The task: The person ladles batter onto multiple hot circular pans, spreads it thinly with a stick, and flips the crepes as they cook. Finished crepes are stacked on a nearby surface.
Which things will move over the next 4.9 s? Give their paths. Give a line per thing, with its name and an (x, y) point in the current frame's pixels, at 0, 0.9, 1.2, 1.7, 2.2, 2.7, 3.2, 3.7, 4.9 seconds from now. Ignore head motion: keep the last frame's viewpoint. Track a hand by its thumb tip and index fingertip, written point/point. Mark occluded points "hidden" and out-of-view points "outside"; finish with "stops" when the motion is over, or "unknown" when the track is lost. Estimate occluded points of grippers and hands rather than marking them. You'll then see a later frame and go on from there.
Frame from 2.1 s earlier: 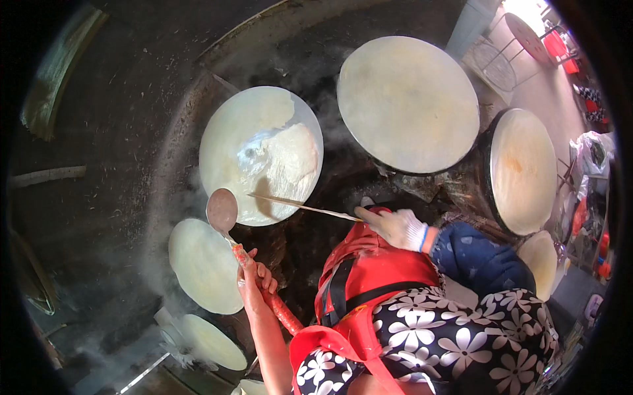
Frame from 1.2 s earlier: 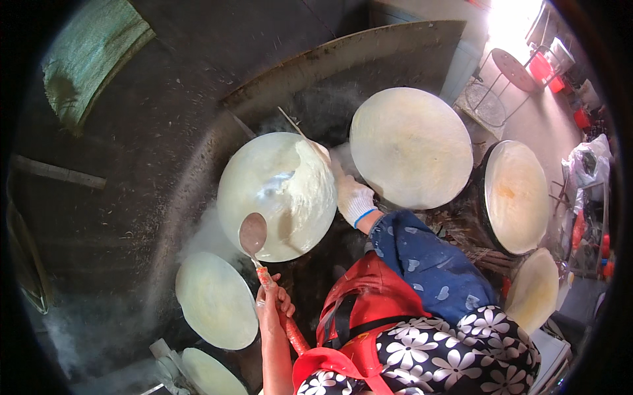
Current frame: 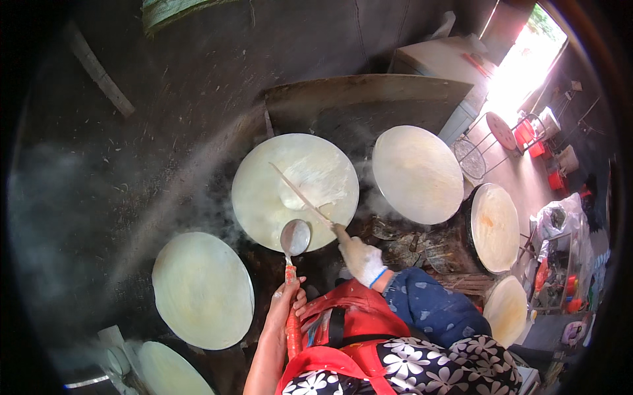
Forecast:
metal ladle with red handle: (291, 276) (284, 266) (287, 268) (267, 278) (253, 285) (270, 269) (349, 271) (441, 274) (471, 303)
long wooden spreader stick with blue grip: (307, 202) (313, 222) (298, 224) (330, 226) (312, 224) (402, 208) (465, 192) (529, 223) (523, 324)
large thin crepe with golden patches: (494, 227) (494, 227) (494, 227) (494, 227) (494, 227) (494, 227) (489, 239) (511, 252) (501, 327)
left hand: (296, 278)/(304, 278) (292, 259)/(294, 264) (294, 262)/(298, 261) (262, 268)/(286, 253) (249, 283)/(272, 271) (259, 260)/(290, 260) (331, 266)/(367, 269) (432, 268)/(452, 272) (462, 305)/(480, 300)
right hand: (346, 247)/(341, 227) (363, 264)/(357, 241) (336, 266)/(330, 243) (346, 253)/(341, 232) (345, 267)/(340, 244) (399, 259)/(411, 245) (449, 232)/(466, 224) (523, 239)/(524, 241) (500, 342)/(509, 341)

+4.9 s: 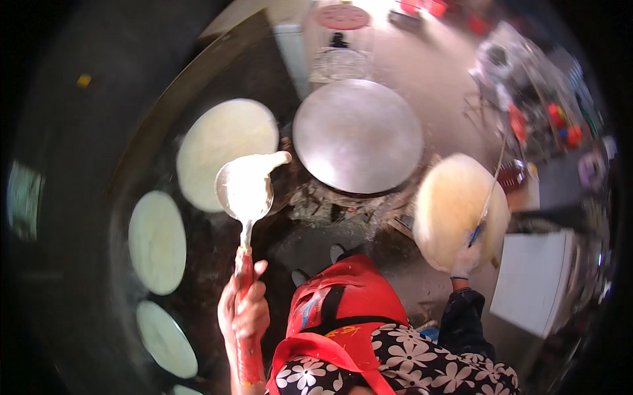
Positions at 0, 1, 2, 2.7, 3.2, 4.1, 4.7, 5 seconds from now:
metal ladle with red handle: (244, 269) outside outside outside outside hidden outside outside
long wooden spreader stick with blue grip: (490, 193) (178, 354) outside outside outside hidden outside outside
left hand: (231, 276)/(262, 258) outside outside outside outside unknown
right hand: (468, 230)/(483, 222) (220, 357)/(201, 347) outside outside outside unknown

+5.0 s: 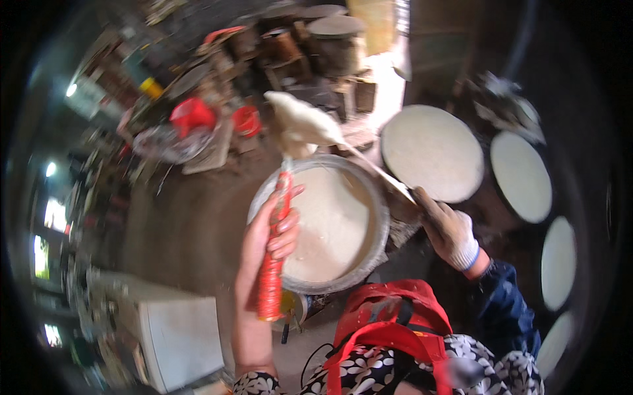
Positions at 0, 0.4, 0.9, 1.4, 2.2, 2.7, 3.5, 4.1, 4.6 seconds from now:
metal ladle with red handle: (282, 202) (445, 200) (512, 263) (543, 301) outside outside (488, 391) (505, 367) (497, 384)
long wooden spreader stick with blue grip: (366, 161) (488, 203) (520, 300) (496, 357) outside outside outside outside outside
left hand: (277, 192)/(307, 187) (438, 196)/(460, 208) (511, 254)/(514, 278) (541, 301)/(536, 317) outside outside (488, 388)/(488, 391) (504, 365)/(504, 369) (497, 381)/(498, 386)
right hand: (428, 224)/(422, 189) (495, 292)/(510, 267) (499, 350)/(514, 336) (464, 391)/(477, 381) (450, 379)/outside (464, 381)/(456, 391) (462, 387)/outside outside (464, 388)/outside

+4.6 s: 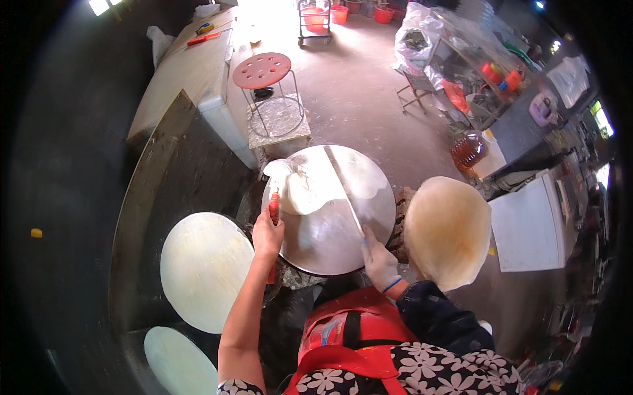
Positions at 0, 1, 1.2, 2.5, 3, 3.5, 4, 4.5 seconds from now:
metal ladle with red handle: (274, 212) (299, 307) (308, 312) outside (280, 362) (310, 334) (326, 319) (317, 322)
long wooden spreader stick with blue grip: (346, 196) (318, 192) (317, 232) (318, 274) (344, 275) (382, 202) (366, 216) (358, 216)
left hand: (277, 221)/(269, 206) (309, 313)/(297, 300) (320, 319)/(309, 305) outside (288, 367)/(291, 353) (319, 337)/(317, 324) (334, 325)/(332, 312) (321, 326)/(326, 316)
right hand: (363, 250)/(364, 228) (366, 219)/(352, 202) (375, 234)/(357, 224) (352, 314)/(353, 293) (377, 310)/(380, 291) (397, 242)/(401, 222) (366, 264)/(374, 237) (370, 258)/(373, 237)

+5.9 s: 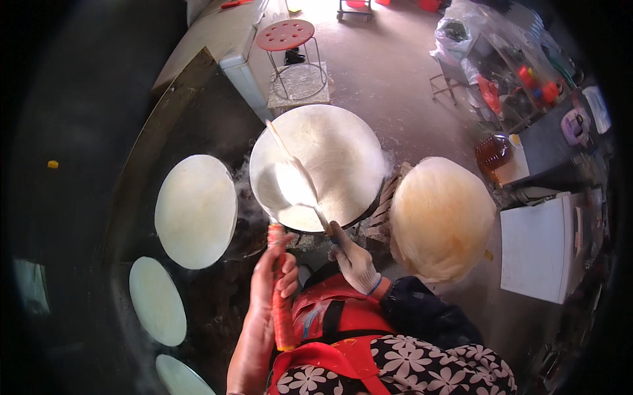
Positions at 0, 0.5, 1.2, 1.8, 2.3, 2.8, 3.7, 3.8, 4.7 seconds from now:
metal ladle with red handle: (278, 252) (262, 287) (212, 375) outside outside outside outside outside outside
long wooden spreader stick with blue grip: (302, 178) (328, 168) (336, 199) (206, 254) (163, 322) (174, 381) outside outside outside
large thin pale crepe: (183, 378) (183, 378) (183, 378) (183, 378) (183, 378) (183, 378) (199, 369) (194, 360) (179, 356)
left hand: (278, 243)/(292, 237) (251, 281)/(285, 265) (203, 372)/(218, 358) outside/(175, 391) outside outside outside outside outside
right hand: (334, 250)/(336, 223) (365, 225)/(356, 205) (356, 242)/(353, 217) (258, 283)/(244, 265) (193, 321)/(180, 310) (202, 376)/(188, 368) outside (177, 392)/outside (152, 382)/(152, 386)

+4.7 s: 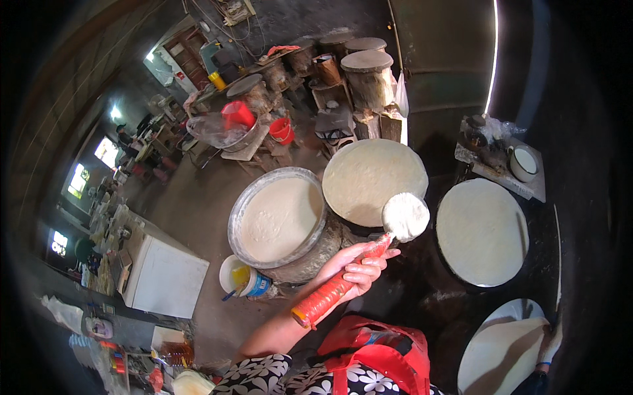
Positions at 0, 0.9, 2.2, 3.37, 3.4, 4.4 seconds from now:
metal ladle with red handle: (366, 259) (275, 208) (460, 273) (510, 309) (511, 308) (498, 263)
long wooden spreader stick with blue grip: (559, 262) (395, 115) (494, 333) (497, 345) (498, 343) (510, 332)
large thin pale crepe: (502, 357) (446, 223) (398, 173) stops
left hand: (374, 241)/(399, 250) (273, 201)/(296, 206) (463, 267)/(470, 283) (505, 312)/(517, 307) (506, 311)/(518, 307) (496, 267)/(504, 262)
right hand: (555, 325)/(560, 311) (463, 169)/(453, 131) (444, 362)/(460, 360) (457, 350)/(468, 355) (457, 350)/(468, 355) (487, 342)/(496, 345)

